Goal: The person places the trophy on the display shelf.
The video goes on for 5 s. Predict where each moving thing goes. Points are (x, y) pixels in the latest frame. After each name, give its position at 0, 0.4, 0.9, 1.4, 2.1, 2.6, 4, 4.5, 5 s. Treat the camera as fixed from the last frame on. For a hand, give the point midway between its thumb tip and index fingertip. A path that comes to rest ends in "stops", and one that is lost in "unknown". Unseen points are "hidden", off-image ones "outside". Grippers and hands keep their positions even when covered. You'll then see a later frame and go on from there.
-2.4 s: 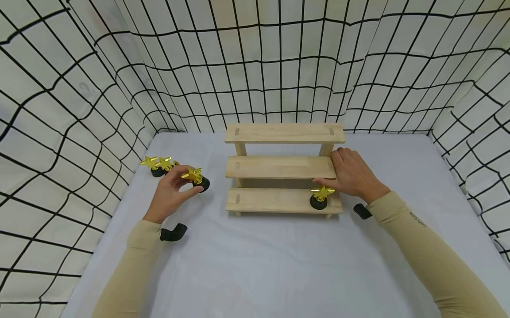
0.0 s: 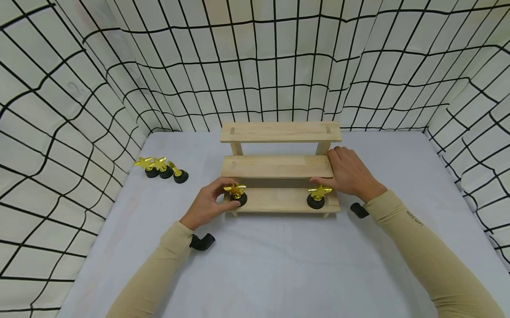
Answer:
left hand: (230, 194) (232, 194) (220, 194) (194, 183) (150, 160) (143, 159) (140, 161) stops

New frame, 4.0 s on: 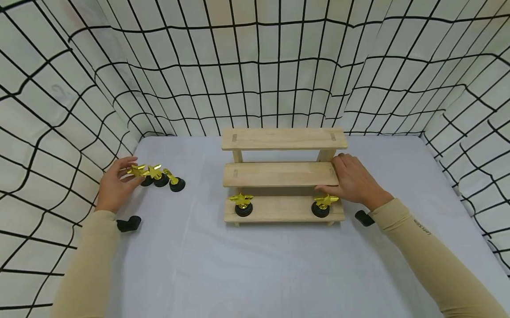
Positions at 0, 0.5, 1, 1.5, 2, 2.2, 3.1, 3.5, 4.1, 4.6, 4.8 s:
gold star trophy with black base: (142, 175) (141, 174) (141, 174) (142, 174) (140, 175) (137, 176) (129, 176) (128, 174) (133, 172) (145, 172) (152, 171)
left hand: (133, 168) (134, 171) (134, 172) (135, 175) (131, 175) (129, 175) (120, 172) (119, 172) (124, 169) (135, 169) (142, 169)

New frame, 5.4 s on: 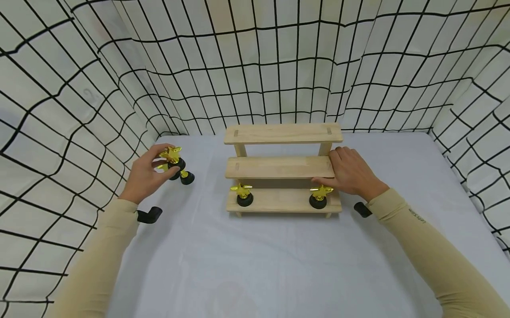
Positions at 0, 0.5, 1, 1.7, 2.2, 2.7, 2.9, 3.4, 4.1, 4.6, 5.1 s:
gold star trophy with black base: (175, 159) (186, 157) (198, 154) (216, 155) (228, 153) (243, 153) (249, 154) (270, 151) (295, 150) (306, 152) (315, 156)
left hand: (168, 158) (178, 157) (189, 153) (208, 155) (220, 153) (234, 153) (241, 153) (261, 151) (287, 149) (298, 150) (307, 154)

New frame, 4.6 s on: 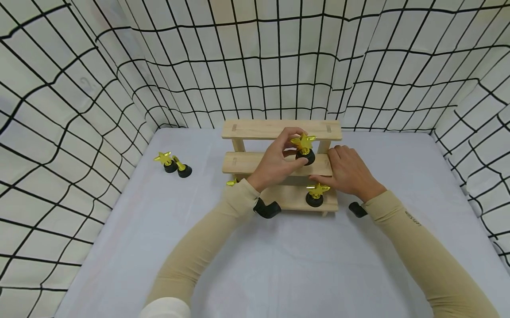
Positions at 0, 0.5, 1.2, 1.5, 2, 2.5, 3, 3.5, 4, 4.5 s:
gold star trophy with black base: (304, 149) (314, 154) (322, 157) stops
left hand: (297, 147) (305, 152) (314, 155) (314, 156) (304, 154) (297, 143) (269, 123) (248, 114) (220, 111) (190, 112)

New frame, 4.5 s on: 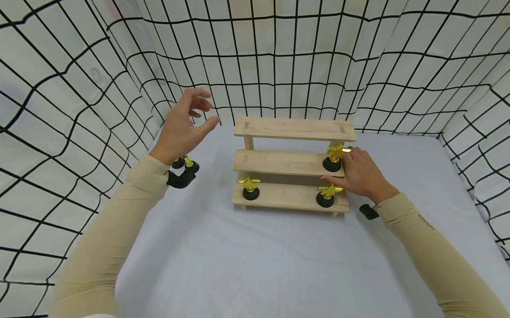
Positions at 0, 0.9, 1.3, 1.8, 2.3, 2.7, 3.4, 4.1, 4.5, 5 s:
left hand: (205, 108) (165, 124) (158, 133) (157, 143) (159, 149) (160, 150) (163, 151) (170, 153) stops

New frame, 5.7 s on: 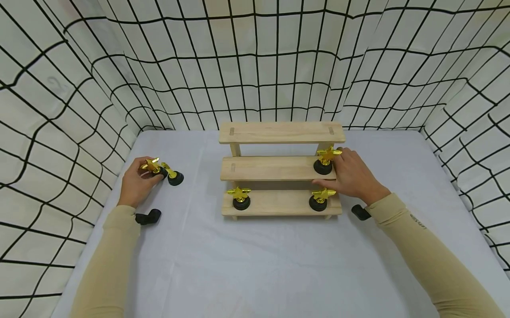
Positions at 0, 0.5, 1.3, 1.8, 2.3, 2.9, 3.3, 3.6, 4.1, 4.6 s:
gold star trophy with black base: (155, 168) (154, 167) (143, 165) (140, 160) (146, 154) (166, 151) (183, 151) (195, 151) (212, 153) (226, 155)
left hand: (150, 169) (149, 166) (138, 164) (134, 159) (142, 155) (160, 151) (177, 150) (188, 151) (205, 153) (220, 155)

